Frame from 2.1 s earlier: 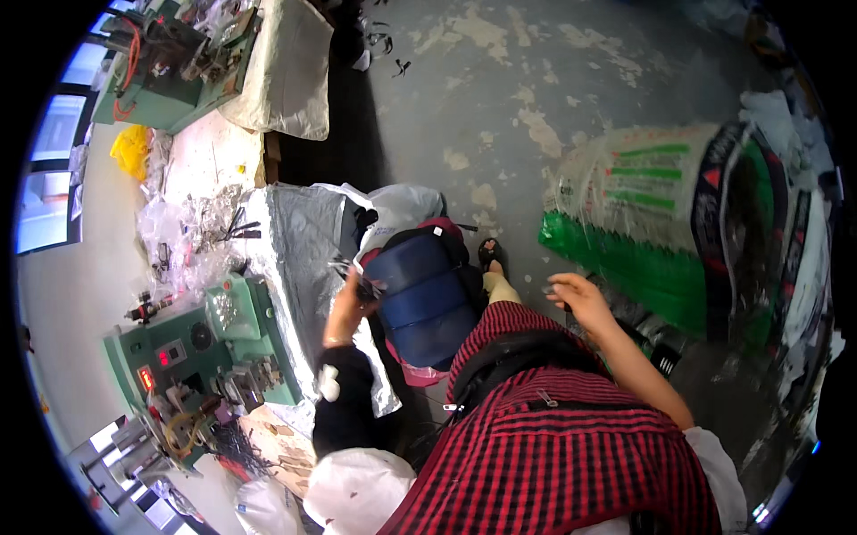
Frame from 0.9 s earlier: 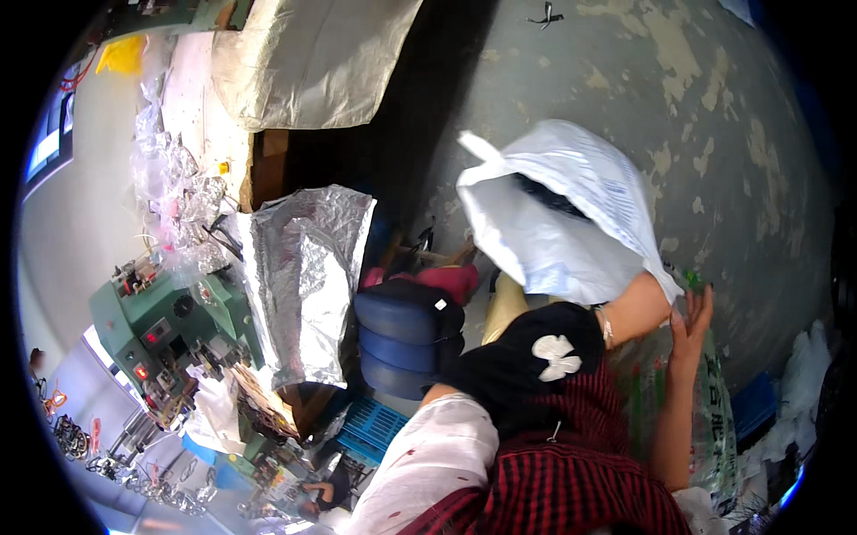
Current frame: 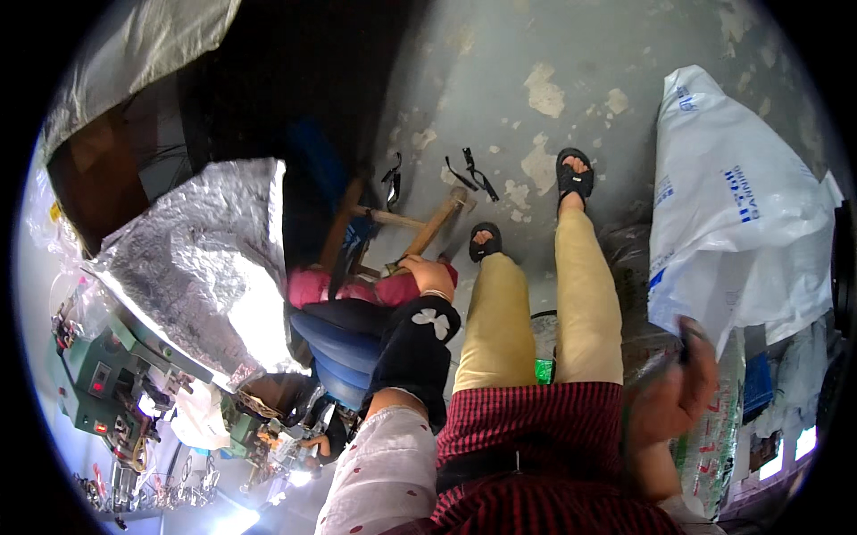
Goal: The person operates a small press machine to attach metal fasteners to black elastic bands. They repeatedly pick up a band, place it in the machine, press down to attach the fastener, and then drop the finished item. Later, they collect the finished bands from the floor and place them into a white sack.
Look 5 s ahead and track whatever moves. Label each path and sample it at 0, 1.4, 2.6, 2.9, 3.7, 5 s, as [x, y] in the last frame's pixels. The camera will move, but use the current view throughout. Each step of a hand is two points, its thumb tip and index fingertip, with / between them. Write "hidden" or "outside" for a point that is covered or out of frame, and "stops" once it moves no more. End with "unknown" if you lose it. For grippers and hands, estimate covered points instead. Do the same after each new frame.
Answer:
black bands, first small bunch: [392, 178] [392, 178] [455, 170] [470, 149] [496, 148] [547, 136]
black bands, V-shaped pair: [471, 174] [471, 174] [471, 174] [471, 174] [487, 165] [566, 173]
left hand: [435, 272]/[424, 268] [329, 196]/[321, 197] [449, 184]/[440, 184] [485, 169]/[462, 165] [483, 164]/[476, 159] [580, 153]/[570, 154]
right hand: [674, 369]/[692, 334] [538, 266]/[553, 241] [529, 280]/[539, 248] [536, 282]/[542, 249] [526, 286]/[536, 254] [638, 252]/[646, 233]

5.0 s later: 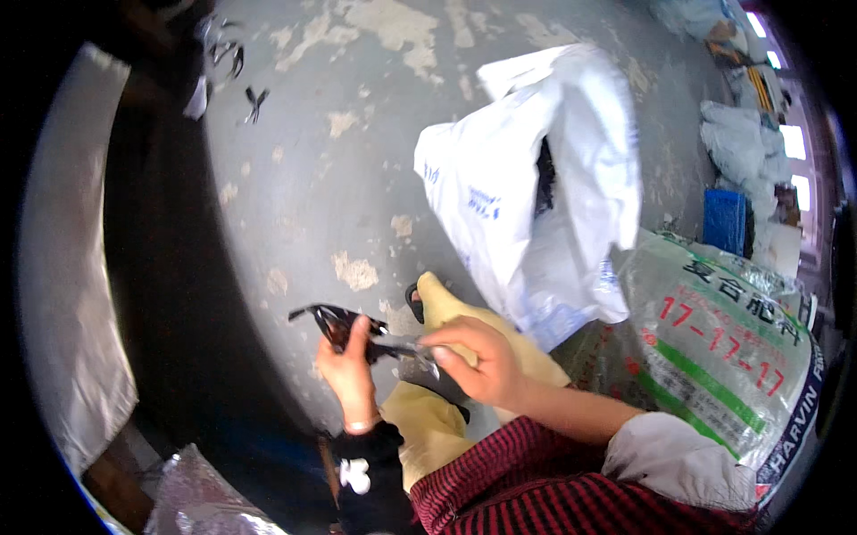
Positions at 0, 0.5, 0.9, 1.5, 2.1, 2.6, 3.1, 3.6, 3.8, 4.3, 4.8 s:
white woven sack: [536, 187] [530, 213] [518, 207] [518, 207] [518, 207] [518, 207] [518, 207] [518, 207] [518, 207] [494, 200] [579, 97]
black bands, first small bunch: [341, 328] [541, 211] hidden hidden hidden hidden hidden hidden hidden hidden hidden
black bands, crossed pair: [254, 104] [254, 104] [254, 104] [254, 104] [254, 104] [262, 106] outside [588, 86] [607, 173] hidden hidden
curved black band: [237, 60] [237, 60] [237, 60] [237, 60] [233, 68] [257, 100] outside [582, 78] hidden hidden hidden
left hand: [365, 320]/[362, 325] [562, 221]/[536, 220] [319, 149]/[325, 152] [245, 79]/[238, 78] [232, 81]/[229, 83] [262, 126]/[258, 125] [331, 23]/[344, 31] [513, 133]/[525, 167] [549, 200]/[533, 212] [446, 201]/[437, 177] [651, 54]/[617, 46]
right hand: [439, 348]/[430, 332] [632, 234]/[622, 227] [535, 189]/[515, 195] [359, 94]/[360, 90] [395, 70]/[397, 68] [393, 99]/[392, 98] [291, 201]/[294, 199] [311, 296]/[312, 292] [340, 353]/[335, 351] [408, 426]/[396, 420] [475, 433]/[470, 430]

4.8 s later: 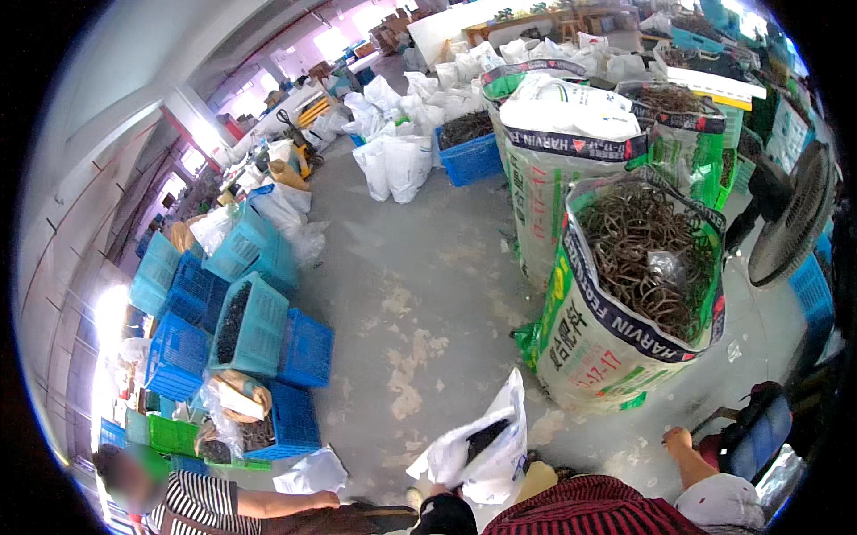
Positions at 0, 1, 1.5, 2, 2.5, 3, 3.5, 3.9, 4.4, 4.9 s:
white woven sack: [479, 448] [367, 375] [348, 269] [377, 210] [411, 182] stops
single black band: hidden hidden hidden [400, 261] [400, 261] [400, 261] [400, 261] [400, 261] [399, 252] [380, 207]
left hand: [457, 449]/[456, 455] [381, 317]/[381, 326] [378, 230]/[376, 236] [365, 195]/[362, 196] [393, 183]/[393, 182] [321, 269]/[329, 266] [344, 244]/[343, 245] [339, 238]/[341, 238] [344, 237]/[345, 237] [354, 200]/[359, 200]
right hand: [657, 445]/[657, 444] [522, 331]/[524, 334] [518, 280]/[521, 283] [471, 266]/[469, 271] [456, 239]/[457, 245] [441, 255]/[442, 259] [399, 243]/[403, 247] [390, 255]/[394, 259] [393, 250]/[395, 255] [373, 205]/[374, 211]

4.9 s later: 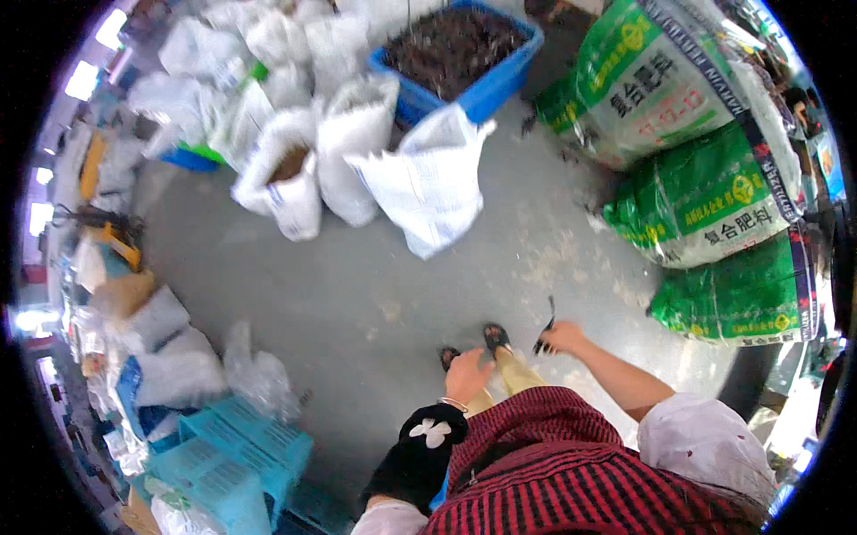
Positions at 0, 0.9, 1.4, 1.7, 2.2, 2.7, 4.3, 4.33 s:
white woven sack: [426, 181] [465, 201] hidden hidden hidden hidden hidden hidden
left hand: [493, 364]/[481, 348] [461, 166]/[459, 134] [645, 412]/[636, 400] [672, 409]/[657, 405] [717, 348]/[715, 339] [747, 394]/[745, 388] [803, 316]/[799, 316] [804, 316]/[800, 315]
right hand: [539, 338]/[544, 346] [517, 528]/[517, 529] [473, 462]/[471, 465] [609, 473]/[605, 469] [594, 517]/[592, 515] [661, 491]/[658, 490] [820, 322]/[818, 322] [819, 324]/[818, 324]

